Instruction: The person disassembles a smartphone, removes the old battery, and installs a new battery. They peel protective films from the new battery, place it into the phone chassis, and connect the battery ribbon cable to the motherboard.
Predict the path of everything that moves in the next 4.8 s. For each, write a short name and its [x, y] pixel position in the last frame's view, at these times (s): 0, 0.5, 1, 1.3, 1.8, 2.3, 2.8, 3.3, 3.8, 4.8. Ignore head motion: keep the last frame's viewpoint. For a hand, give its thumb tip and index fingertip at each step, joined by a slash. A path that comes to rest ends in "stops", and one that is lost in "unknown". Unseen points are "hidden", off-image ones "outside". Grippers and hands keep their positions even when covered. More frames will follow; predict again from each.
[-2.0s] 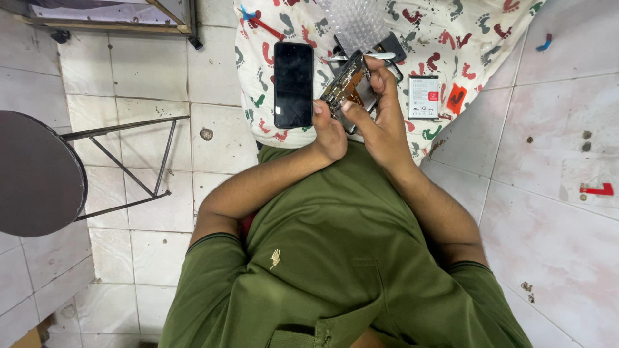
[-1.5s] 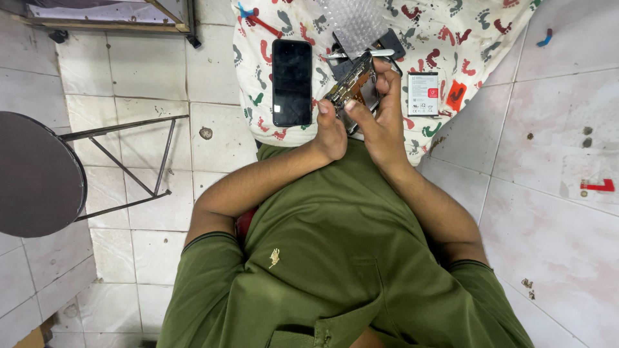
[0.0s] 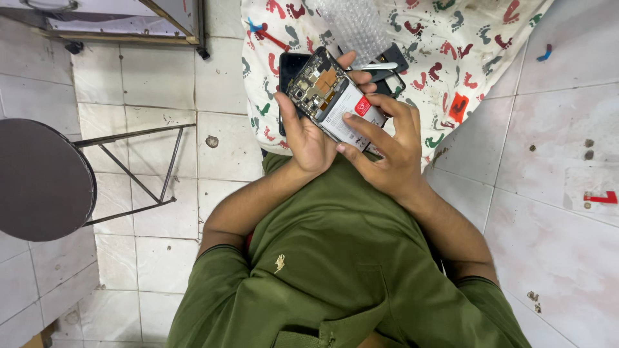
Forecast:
opened smartphone with printed screen film: [339, 102] [340, 103] [361, 102] [370, 104] [373, 112] [378, 131] [378, 113] [362, 104] [358, 164] [351, 137]
white battery with red label: [354, 118] [353, 116] [367, 123] [376, 123] hidden hidden hidden [369, 124] [373, 169] hidden
left hand: [269, 96]/[347, 63] [272, 100]/[351, 66] [328, 103]/[359, 80] [359, 115]/[367, 89] [365, 130]/[364, 108] [369, 140]/[370, 120] [370, 127]/[369, 105] [358, 112]/[361, 90] [347, 154]/[340, 140] [346, 137]/[345, 116]
right hand: [339, 148]/[347, 117] [335, 147]/[342, 119] [363, 126]/[399, 89] [372, 126]/[399, 92] [382, 120]/[406, 97] [388, 133]/[401, 117] [392, 114]/[398, 102] [381, 114]/[387, 79] [367, 145]/[344, 130] [368, 141]/[365, 136]

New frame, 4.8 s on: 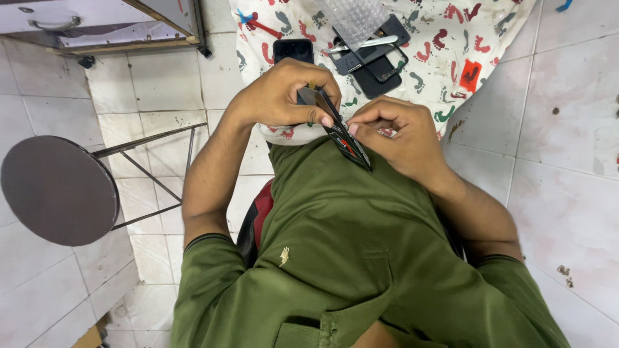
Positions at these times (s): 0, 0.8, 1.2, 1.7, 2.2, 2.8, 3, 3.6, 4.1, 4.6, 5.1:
right hand: [353, 130]/[351, 125] [354, 126]/[354, 124] [355, 130]/[355, 128] [357, 129]/[357, 129] [353, 123]/[354, 121] [350, 118]/[350, 117] stops

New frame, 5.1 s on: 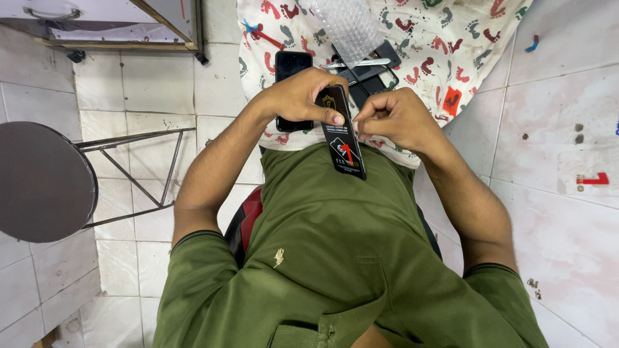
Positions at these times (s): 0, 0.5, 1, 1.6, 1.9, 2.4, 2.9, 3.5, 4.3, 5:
left hand: [341, 127]/[336, 108] [341, 127]/[338, 110] [343, 127]/[340, 110] [342, 129]/[338, 112] [343, 130]/[338, 114] [344, 130]/[339, 114] [344, 130]/[338, 114] [344, 129]/[339, 115] [356, 120]/[353, 109] [357, 120]/[351, 105]
right hand: [359, 125]/[359, 126] [360, 126]/[359, 126] [360, 126]/[360, 126] [361, 128]/[360, 129] [361, 130]/[360, 130] [362, 129]/[361, 131] [362, 129]/[361, 130] [362, 129]/[362, 130] [370, 117]/[370, 117] [373, 119]/[370, 120]

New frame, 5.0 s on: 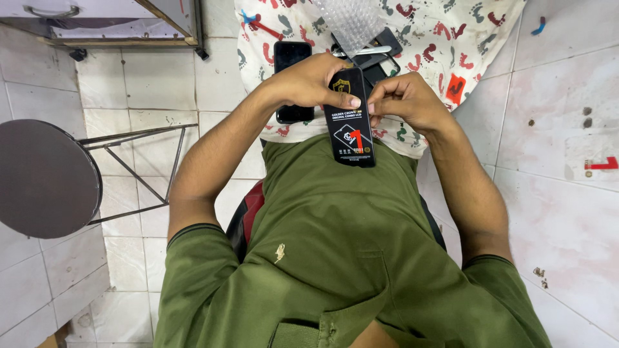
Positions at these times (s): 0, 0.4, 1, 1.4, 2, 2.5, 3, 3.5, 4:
opened smartphone with printed screen film: [350, 117] [349, 118] [347, 119] [347, 119] [348, 116] [359, 130] [365, 148] [372, 152] [376, 155]
white battery with red label: hidden hidden hidden hidden hidden [375, 117] [387, 132] [390, 133] [391, 137]
left hand: [356, 110]/[349, 95] [354, 112]/[344, 96] [353, 111]/[343, 97] [353, 112]/[346, 96] [352, 110]/[343, 90] [349, 137]/[351, 130] [363, 179]/[365, 167] [367, 182]/[363, 165] [362, 172]/[352, 152]
right hand: [372, 109]/[369, 110] [371, 109]/[369, 109] [370, 109]/[368, 110] [369, 110]/[367, 110] [366, 110]/[363, 109] [383, 121]/[378, 114] [383, 141]/[386, 138] [389, 147]/[394, 143] [395, 152]/[397, 150]

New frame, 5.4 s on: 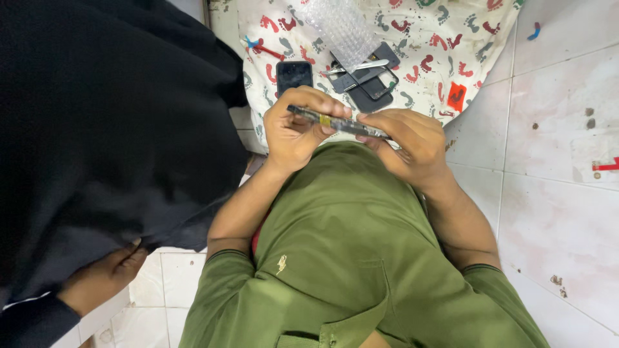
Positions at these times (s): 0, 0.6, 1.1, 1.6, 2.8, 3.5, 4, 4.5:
opened smartphone with printed screen film: [339, 123] [340, 110] [342, 111] [340, 110] [333, 159] [335, 157] [335, 149] [335, 144]
left hand: [336, 124]/[328, 105] [333, 108]/[332, 96] [336, 109]/[334, 100] [339, 107]/[336, 98] [322, 181]/[325, 166] [334, 172]/[330, 166] [337, 161]/[329, 156] [342, 148]/[336, 142]
right hand: [365, 136]/[368, 118] [352, 135]/[358, 112] [353, 134]/[357, 113] [353, 132]/[357, 106] [355, 139]/[356, 127] [358, 133]/[359, 125] [364, 129]/[360, 121] [362, 126]/[356, 116]

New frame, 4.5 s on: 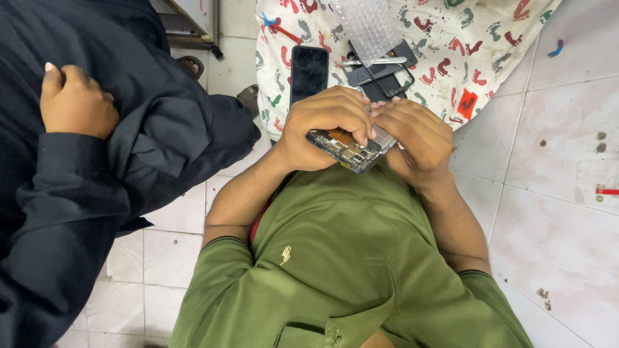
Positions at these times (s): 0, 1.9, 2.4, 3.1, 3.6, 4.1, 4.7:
opened smartphone with printed screen film: [354, 141] [376, 104] [373, 101] outside outside outside outside
right hand: [382, 125]/[379, 115] [372, 121]/[394, 96] [371, 120]/[391, 94] outside outside outside outside

